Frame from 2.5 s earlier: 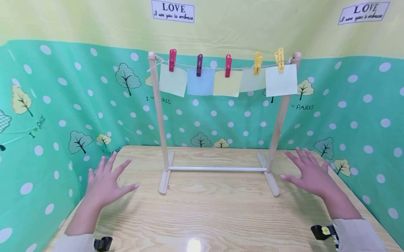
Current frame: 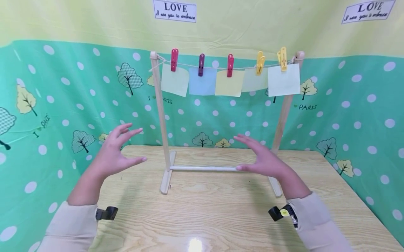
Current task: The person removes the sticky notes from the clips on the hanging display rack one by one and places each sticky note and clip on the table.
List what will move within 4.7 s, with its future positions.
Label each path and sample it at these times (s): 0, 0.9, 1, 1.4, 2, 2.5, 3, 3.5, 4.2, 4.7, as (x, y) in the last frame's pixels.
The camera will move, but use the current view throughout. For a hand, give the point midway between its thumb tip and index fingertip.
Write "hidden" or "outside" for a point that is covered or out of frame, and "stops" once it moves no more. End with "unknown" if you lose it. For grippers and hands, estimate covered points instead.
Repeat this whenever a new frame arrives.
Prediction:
left hand: (139, 145) (145, 127) (145, 124) (149, 111) (153, 88) (156, 68) (163, 53) (168, 46) (174, 49) (176, 54)
right hand: (233, 153) (217, 144) (215, 142) (209, 133) (201, 114) (196, 103) (191, 94) (187, 94) (182, 94) (179, 94)

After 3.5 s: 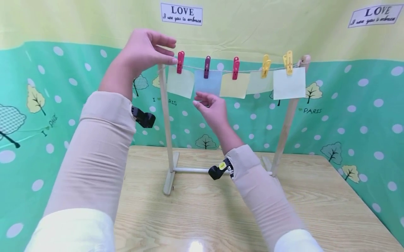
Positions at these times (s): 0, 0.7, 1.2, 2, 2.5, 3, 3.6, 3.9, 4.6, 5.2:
red clothespin: (181, 62) (180, 62) (183, 62) (181, 63) (181, 63) (181, 61) (180, 59) (179, 65) (176, 84) (172, 109)
pale green sticky note: (181, 83) (181, 83) (181, 83) (182, 83) (184, 86) (186, 99) (191, 112) (197, 117) (213, 124) (227, 126)
left hand: (175, 48) (180, 51) (183, 56) (181, 55) (180, 55) (177, 52) (175, 51) (173, 58) (170, 79) (166, 105)
right hand: (192, 96) (187, 96) (184, 96) (187, 96) (188, 101) (190, 111) (195, 124) (201, 130) (217, 137) (232, 140)

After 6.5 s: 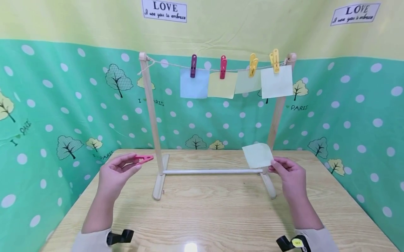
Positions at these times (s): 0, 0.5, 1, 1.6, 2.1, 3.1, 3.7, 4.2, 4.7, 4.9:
red clothespin: (144, 160) (134, 165) (130, 169) (128, 171) (127, 170) (133, 177) (136, 178) stops
pale green sticky note: (258, 155) (275, 159) (288, 163) (295, 161) (297, 164) (293, 169) (292, 173) (292, 176) (288, 177) (288, 177)
left hand: (134, 160) (124, 166) (120, 173) (117, 174) (116, 174) (126, 180) (127, 181) (127, 181) (123, 180) (121, 177)
right hand: (270, 161) (288, 165) (301, 168) (308, 168) (307, 170) (302, 176) (304, 179) (304, 180) (302, 177) (296, 174)

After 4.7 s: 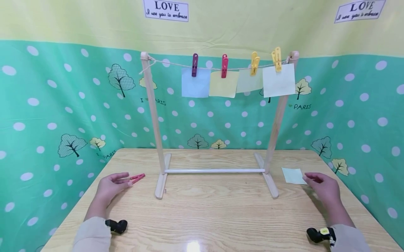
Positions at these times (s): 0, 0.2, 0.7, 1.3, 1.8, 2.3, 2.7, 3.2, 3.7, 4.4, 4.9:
left hand: (126, 179) (124, 176) (128, 171) (137, 161) (142, 152) (149, 141) (159, 132) (167, 122) (167, 109) (175, 88) (181, 71)
right hand: (305, 177) (299, 174) (293, 167) (281, 161) (270, 155) (260, 144) (250, 137) (243, 128) (230, 118) (215, 105) (209, 97)

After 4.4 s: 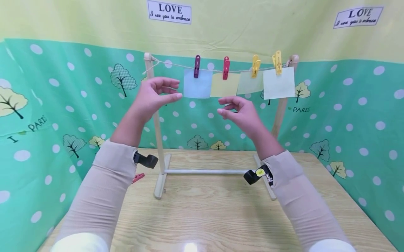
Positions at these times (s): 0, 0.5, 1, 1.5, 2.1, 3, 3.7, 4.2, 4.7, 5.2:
purple clothespin: (197, 67) (197, 67) (197, 67) (197, 68) (198, 68) (194, 70) (191, 65) (188, 74) (188, 90) (183, 106)
blue sticky note: (198, 84) (198, 84) (198, 84) (199, 85) (199, 85) (200, 88) (201, 93) (205, 101) (212, 109) (209, 123)
left hand: (178, 88) (184, 72) (191, 61) (195, 61) (200, 68) (194, 65) (190, 60) (187, 72) (186, 90) (180, 105)
right hand: (216, 106) (211, 98) (205, 94) (204, 95) (202, 97) (202, 101) (203, 108) (209, 115) (215, 124) (217, 132)

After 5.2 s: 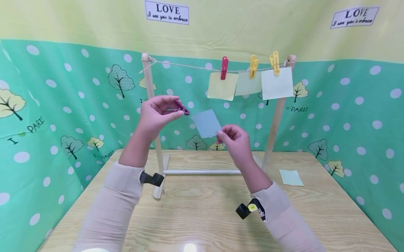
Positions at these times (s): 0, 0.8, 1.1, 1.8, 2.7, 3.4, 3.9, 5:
purple clothespin: (182, 107) (175, 130) (169, 135) (156, 150) (141, 160) (130, 166) (125, 170) (118, 184)
blue sticky note: (207, 124) (217, 134) (222, 140) (241, 151) (269, 156) (286, 158) (293, 161) (293, 176)
left hand: (179, 106) (170, 129) (163, 136) (150, 149) (133, 161) (121, 166) (116, 170) (110, 186)
right hand: (216, 132) (227, 143) (233, 149) (252, 161) (279, 166) (295, 169) (303, 172) (302, 185)

